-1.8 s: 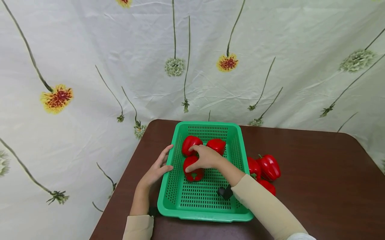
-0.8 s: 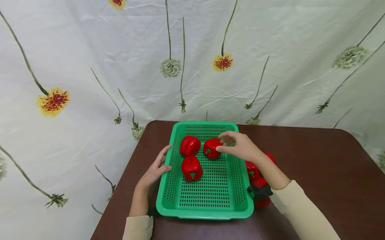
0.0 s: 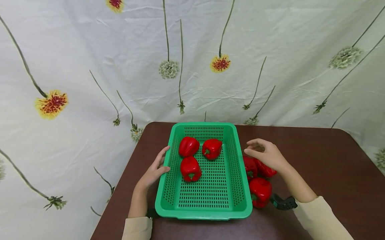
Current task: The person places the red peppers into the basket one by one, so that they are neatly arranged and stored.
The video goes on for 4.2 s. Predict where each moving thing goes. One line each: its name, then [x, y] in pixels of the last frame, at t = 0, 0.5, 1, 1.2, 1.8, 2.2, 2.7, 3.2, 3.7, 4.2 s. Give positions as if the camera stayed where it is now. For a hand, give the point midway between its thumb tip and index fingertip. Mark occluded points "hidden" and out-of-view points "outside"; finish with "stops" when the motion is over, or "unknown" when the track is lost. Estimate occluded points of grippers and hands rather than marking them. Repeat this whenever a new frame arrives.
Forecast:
red bell pepper: [266, 167] [266, 167] [266, 167] [266, 167] [265, 164] [266, 164] [267, 158] [265, 150] [258, 143] [248, 142]
right hand: [239, 147] [250, 150] [253, 152] [253, 153] [253, 157] [254, 156] [259, 149] [257, 142] [249, 135] [240, 133]

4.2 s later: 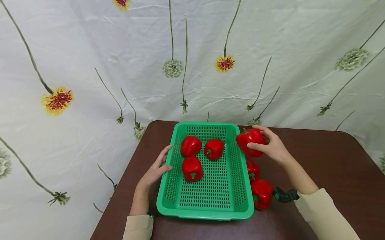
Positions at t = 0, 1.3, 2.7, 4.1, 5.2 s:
red bell pepper: [251, 143] [226, 150] [217, 162] [219, 168] [221, 170]
right hand: [243, 134] [216, 143] [204, 159] [205, 164] [207, 154]

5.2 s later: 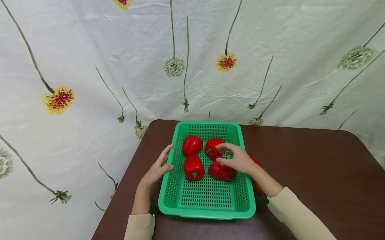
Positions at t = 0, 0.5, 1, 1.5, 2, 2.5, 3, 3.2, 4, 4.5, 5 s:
red bell pepper: [254, 165] [254, 165] [254, 165] [254, 165] [254, 165] [254, 165] [256, 167] [256, 166] [264, 162] stops
right hand: [209, 154] [223, 151] [239, 154] [245, 159] [243, 160] [241, 161] [238, 163] [239, 162] [251, 156] [253, 154] [249, 154]

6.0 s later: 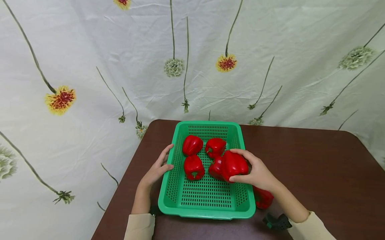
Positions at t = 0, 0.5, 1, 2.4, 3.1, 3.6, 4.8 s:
red bell pepper: [234, 167] [221, 173] [209, 181] [198, 190] [199, 192] [200, 192] [203, 192]
right hand: [223, 163] [209, 169] [195, 177] [184, 190] [185, 191] [185, 191] [194, 175]

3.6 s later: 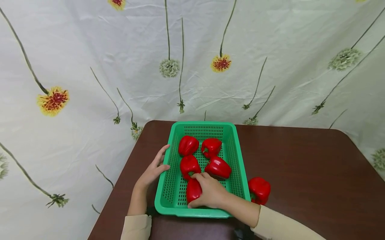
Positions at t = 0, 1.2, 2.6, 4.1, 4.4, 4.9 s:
red bell pepper: [259, 191] [259, 191] [259, 191] [265, 175] [261, 171] [249, 171]
right hand: [181, 191] [191, 175] [243, 178] [254, 165] [250, 163] [238, 163]

